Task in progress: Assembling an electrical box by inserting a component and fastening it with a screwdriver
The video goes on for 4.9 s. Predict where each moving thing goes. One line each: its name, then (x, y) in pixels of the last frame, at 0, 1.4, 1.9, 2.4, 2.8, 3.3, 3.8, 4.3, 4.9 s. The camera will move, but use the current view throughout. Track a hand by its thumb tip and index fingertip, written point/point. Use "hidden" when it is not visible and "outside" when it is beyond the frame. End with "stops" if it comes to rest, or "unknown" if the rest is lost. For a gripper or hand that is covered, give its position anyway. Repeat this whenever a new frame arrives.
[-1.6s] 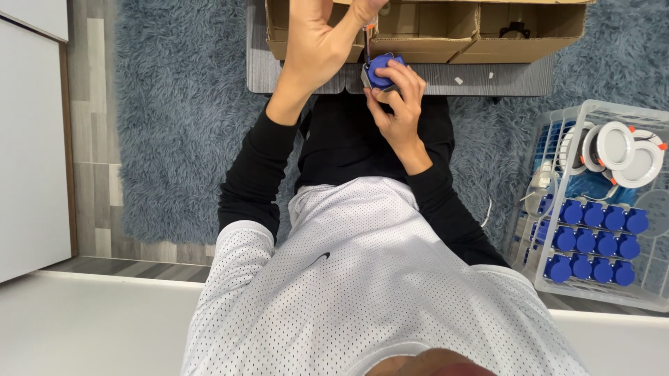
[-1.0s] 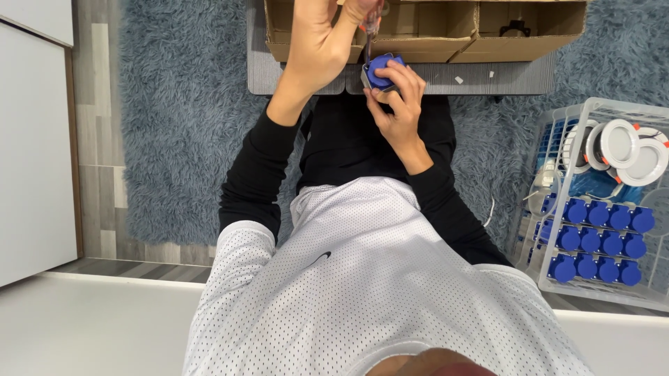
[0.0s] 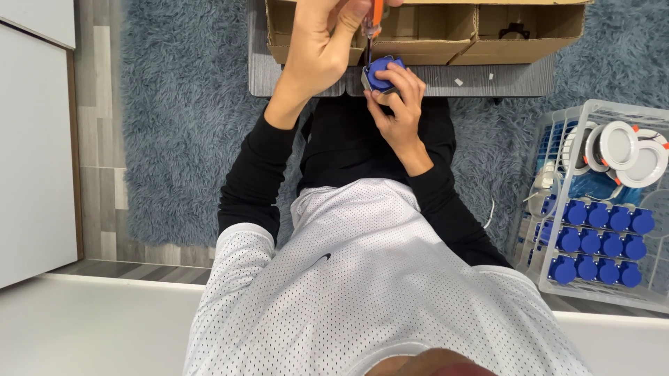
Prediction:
orange-handled screwdriver: (374, 23) (377, 21) (377, 22) (373, 18) (374, 17) (376, 16) (376, 16) (383, 16) (319, 282)
left hand: (369, 4)/outside (372, 6)/outside (374, 7)/outside (390, 21)/(381, 4) (392, 21)/outside (396, 19)/outside (398, 16)/outside (394, 24)/outside (268, 258)/(327, 237)

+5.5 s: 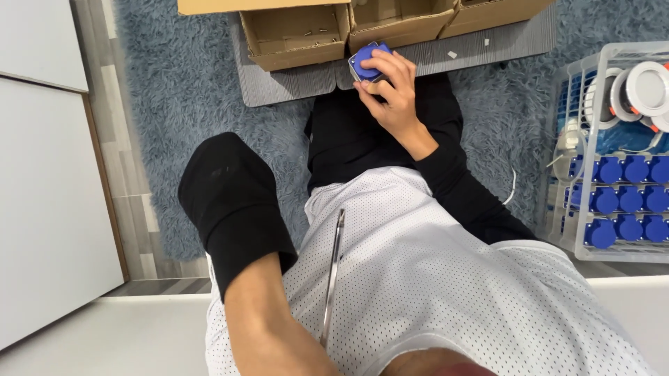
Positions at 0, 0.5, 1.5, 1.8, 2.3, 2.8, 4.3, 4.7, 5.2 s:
white electrical socket box with blue cap: (369, 64) (371, 62) (387, 100) (379, 129) (370, 132) (369, 139) (373, 133) (376, 130) (371, 137)
orange-handled screwdriver: (329, 303) (331, 277) (371, 185) (373, 177) stops
left hand: (285, 254)/(307, 238) (339, 311)/(353, 295) (386, 198)/(394, 184) (353, 149)/(362, 118) (367, 141)/(356, 105) (351, 132)/(366, 117) (371, 153)/(363, 116) (362, 138)/(356, 102) (362, 140)/(363, 112)
right hand: (356, 82)/(367, 93) (356, 83)/(369, 93) (385, 107)/(401, 73) (381, 143)/(394, 98) (374, 157)/(378, 101) (371, 156)/(364, 128) (389, 134)/(380, 105) (377, 148)/(380, 106) (373, 159)/(372, 117)

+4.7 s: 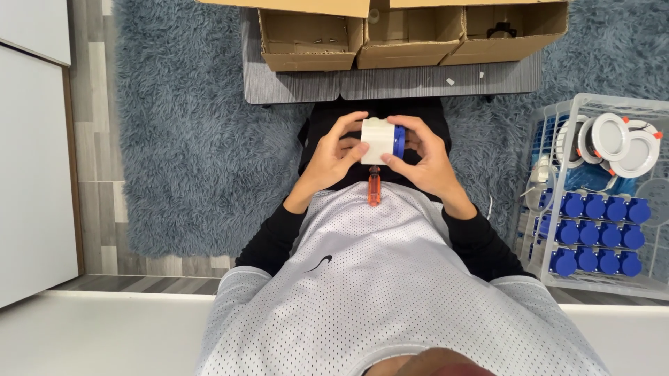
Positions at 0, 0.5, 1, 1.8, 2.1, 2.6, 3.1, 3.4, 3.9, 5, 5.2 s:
left hand: (367, 147)/(365, 112) (367, 150)/(371, 123) (376, 169)/(372, 118) (374, 165)/(369, 119) (371, 159)/(370, 120) (374, 162)/(365, 114) (373, 163)/(365, 117) (366, 152)/(368, 124) (376, 170)/(372, 127) (376, 163)/(372, 131) (376, 165)/(371, 134)
right hand: (381, 158)/(388, 119) (377, 168)/(382, 128) (384, 154)/(388, 119) (386, 151)/(389, 120) (383, 157)/(387, 121) (382, 155)/(390, 113) (380, 161)/(385, 122) (376, 167)/(377, 133) (389, 149)/(387, 117) stops

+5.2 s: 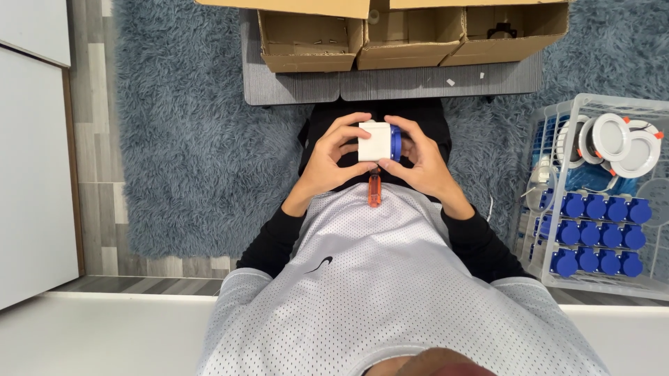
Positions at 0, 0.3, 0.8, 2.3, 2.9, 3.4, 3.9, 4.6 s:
left hand: (376, 165)/(371, 134) (373, 162)/(366, 117) (375, 165)/(370, 125) (369, 152)/(373, 125) (381, 169)/(377, 126) (362, 147)/(371, 122) (377, 176)/(374, 127) (368, 157)/(372, 128)
right hand: (379, 163)/(387, 117) (379, 170)/(386, 123) (380, 163)/(385, 122) (379, 166)/(380, 132) (385, 154)/(387, 117) (379, 169)/(381, 135) (390, 157)/(391, 115) (380, 170)/(381, 139)

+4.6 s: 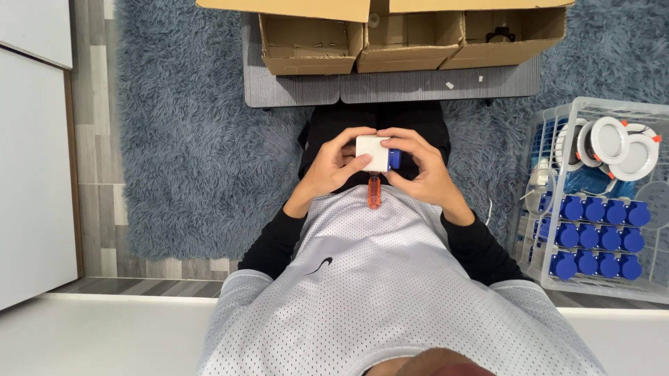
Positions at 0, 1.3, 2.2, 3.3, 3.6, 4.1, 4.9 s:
left hand: (369, 158)/(373, 130) (376, 175)/(374, 127) (373, 162)/(370, 127) (374, 163)/(375, 130) (379, 175)/(378, 130) (376, 165)/(370, 118) (380, 174)/(374, 125)
right hand: (380, 171)/(381, 141) (379, 172)/(385, 125) (379, 178)/(385, 123) (379, 172)/(380, 139) (396, 149)/(390, 117) (378, 167)/(383, 129) (385, 159)/(387, 126)

